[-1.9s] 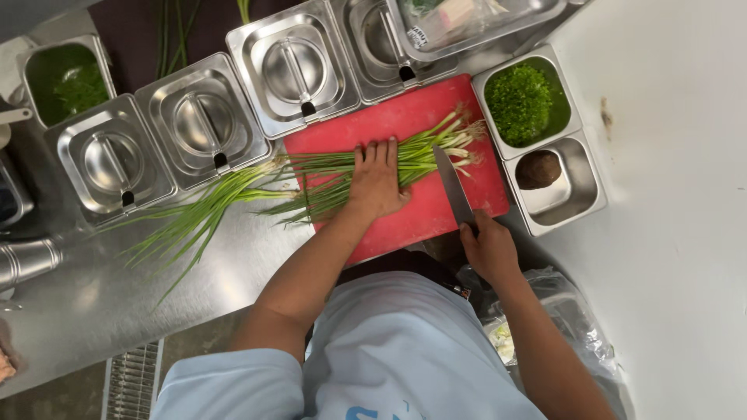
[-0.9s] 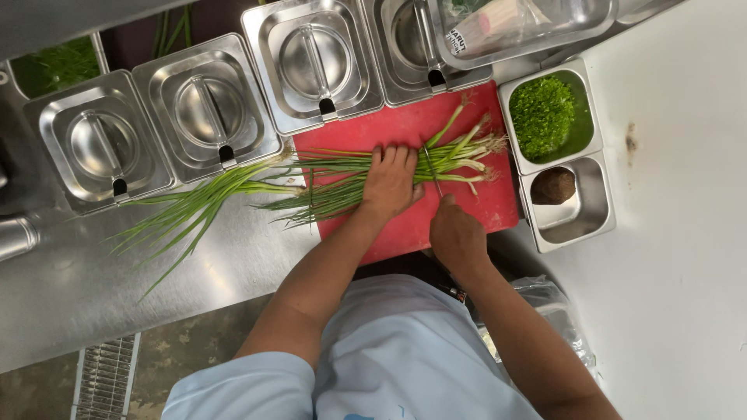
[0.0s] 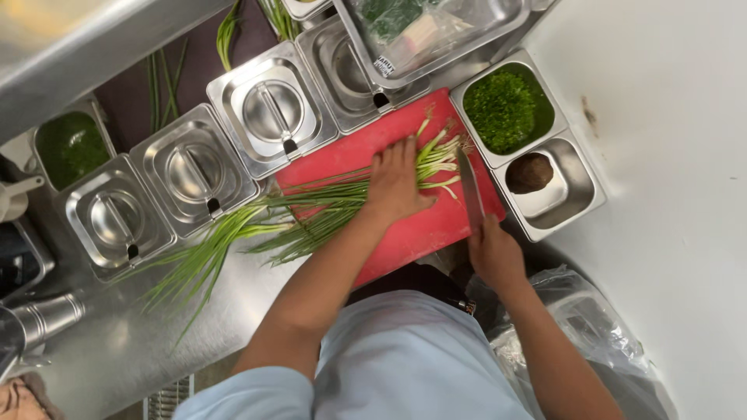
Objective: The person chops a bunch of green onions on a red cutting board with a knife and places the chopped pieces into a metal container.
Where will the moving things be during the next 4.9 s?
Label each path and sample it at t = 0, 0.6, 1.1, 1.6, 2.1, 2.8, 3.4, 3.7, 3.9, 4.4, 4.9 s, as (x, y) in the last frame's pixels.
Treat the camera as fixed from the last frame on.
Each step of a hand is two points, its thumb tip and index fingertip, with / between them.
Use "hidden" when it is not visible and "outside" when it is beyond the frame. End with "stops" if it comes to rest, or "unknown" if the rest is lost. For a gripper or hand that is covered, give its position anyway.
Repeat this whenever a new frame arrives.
kitchen knife: (472, 196) (511, 250) (480, 229) (430, 183) (413, 178) (402, 183) stops
bunch of green onions: (333, 207) (333, 207) (333, 207) (341, 206) (341, 210) (344, 215) stops
white green onion root ends: (435, 157) (493, 210) (591, 347) hidden hidden hidden hidden hidden hidden hidden hidden
left hand: (431, 198)/(408, 137) (477, 229)/(483, 212) (451, 235)/(438, 192) (395, 202)/(388, 165) (401, 209)/(380, 168) (397, 195)/(393, 185) stops
right hand: (472, 230)/(483, 224) (507, 270)/(512, 264) (488, 261)/(492, 252) (441, 217)/(446, 207) (421, 217)/(430, 201) (413, 222)/(420, 213) (414, 222)/(422, 216) (412, 222)/(420, 218) (410, 220)/(420, 214) stops

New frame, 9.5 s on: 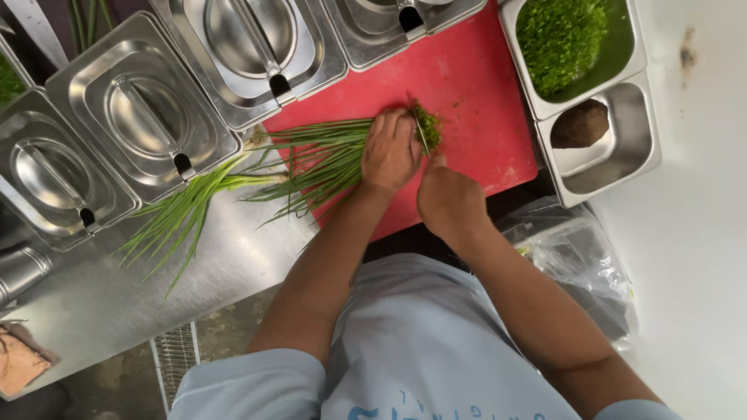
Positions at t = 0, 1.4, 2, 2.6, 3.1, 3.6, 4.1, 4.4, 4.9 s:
left hand: (413, 137)/(411, 121) (411, 138)/(411, 124) (410, 137)/(409, 123) (409, 137)/(409, 122) (409, 137)/(407, 124) (408, 137)/(406, 123) (408, 137)/(406, 124) (408, 133)/(405, 121) (412, 174)/(398, 112)
right hand: (432, 178)/(439, 170) (430, 175)/(443, 159) (428, 166)/(437, 157) (424, 168)/(432, 160) (427, 166)/(437, 159) (427, 175)/(435, 167) (423, 171)/(430, 165) (422, 163)/(430, 161) (425, 167)/(440, 155)

